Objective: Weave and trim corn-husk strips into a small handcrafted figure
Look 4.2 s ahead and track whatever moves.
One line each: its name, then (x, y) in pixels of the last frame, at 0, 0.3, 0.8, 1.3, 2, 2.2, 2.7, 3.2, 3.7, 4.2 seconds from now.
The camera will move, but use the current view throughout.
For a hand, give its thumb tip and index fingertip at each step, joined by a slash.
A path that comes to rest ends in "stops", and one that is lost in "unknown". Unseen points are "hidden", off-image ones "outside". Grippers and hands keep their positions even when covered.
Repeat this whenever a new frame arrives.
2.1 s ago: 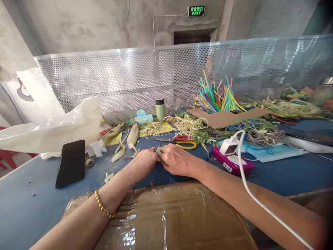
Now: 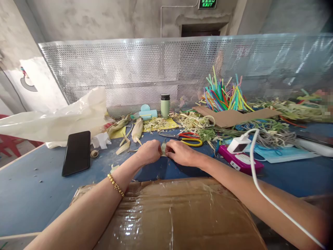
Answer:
pale green corn husk piece: (163, 149) (165, 149) (164, 147) (164, 147) (163, 151) (168, 138) (166, 136) (171, 135) (164, 143) (167, 144)
left hand: (157, 153)/(160, 154) (158, 153)/(162, 156) (160, 154)/(161, 155) (159, 155)/(161, 154) (156, 140)/(160, 141) (163, 142)/(161, 146) (169, 133)/(165, 135) (173, 135)/(171, 134) (161, 132)/(162, 137) (164, 132)/(164, 138)
right hand: (169, 153)/(168, 155) (170, 154)/(169, 158) (170, 157)/(169, 160) (170, 160)/(168, 162) (169, 152)/(169, 154) (173, 140)/(172, 143) (166, 126)/(164, 129) (169, 128)/(169, 132) (165, 130)/(165, 133) (167, 131)/(169, 136)

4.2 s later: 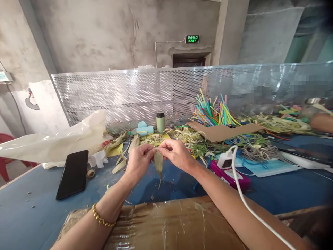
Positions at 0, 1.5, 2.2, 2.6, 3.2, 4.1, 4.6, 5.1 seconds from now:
pale green corn husk piece: (158, 161) (154, 164) (152, 163) (150, 164) (152, 159) (158, 160) (157, 161) (161, 160)
left hand: (155, 150)/(155, 155) (158, 154)/(156, 157) (156, 154)/(152, 157) (154, 155)/(150, 157) (155, 149)/(152, 155) (158, 150)/(159, 155) (156, 151)/(156, 159) (157, 150)/(154, 163)
right hand: (158, 149)/(160, 154) (156, 152)/(156, 153) (157, 152)/(157, 156) (157, 152)/(155, 157) (157, 149)/(154, 150) (157, 148)/(162, 159) (157, 149)/(161, 154) (159, 145)/(164, 154)

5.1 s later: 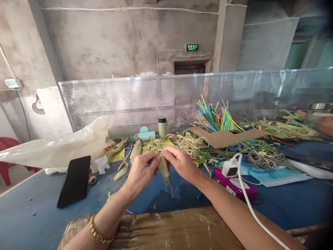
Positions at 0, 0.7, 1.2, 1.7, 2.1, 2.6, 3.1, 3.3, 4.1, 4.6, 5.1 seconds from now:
pale green corn husk piece: (164, 168) (163, 169) (163, 166) (168, 173) (158, 158) (149, 145) (140, 141) (141, 140) (151, 141) stops
red and yellow scissors: hidden hidden hidden hidden (180, 162) (177, 159) (182, 156) (180, 157) (172, 162) stops
left hand: (160, 158)/(157, 171) (158, 159)/(157, 170) (158, 159)/(158, 168) (161, 165)/(162, 170) (154, 156)/(152, 158) (150, 150)/(146, 152) (142, 144)/(139, 147) (144, 144)/(141, 148) (153, 145)/(151, 149) stops
right hand: (162, 152)/(167, 162) (161, 155)/(165, 161) (162, 153)/(166, 162) (161, 160)/(167, 166) (186, 161)/(181, 160) (175, 160)/(171, 154) (177, 154)/(174, 146) (175, 154)/(169, 147) (168, 163)/(159, 158) (168, 164)/(160, 159) (167, 165)/(160, 161)

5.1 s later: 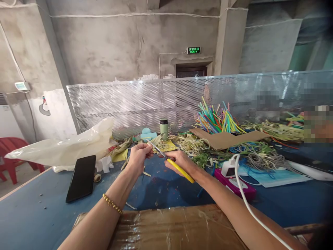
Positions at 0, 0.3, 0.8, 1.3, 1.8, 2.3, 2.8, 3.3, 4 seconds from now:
pale green corn husk piece: (154, 142) (154, 143) (153, 146) (152, 150) (140, 145) (137, 146) (142, 145) hidden hidden
red and yellow scissors: (172, 162) (172, 163) (171, 165) (169, 166) (165, 157) (168, 163) (191, 159) (186, 151) (173, 164)
left hand: (154, 145)/(151, 150) (154, 146)/(150, 150) (156, 149)/(152, 152) (158, 153)/(153, 155) (144, 145)/(140, 146) (140, 146)/(140, 143) (147, 147)/(146, 147) (147, 150)/(148, 149) (159, 157)/(160, 149)
right hand: (168, 164)/(161, 161) (167, 165)/(159, 159) (166, 165)/(162, 165) (164, 166)/(161, 168) (163, 156)/(164, 155) (170, 159)/(168, 158) (188, 159)/(189, 155) (181, 148)/(185, 151) (165, 146)/(166, 150)

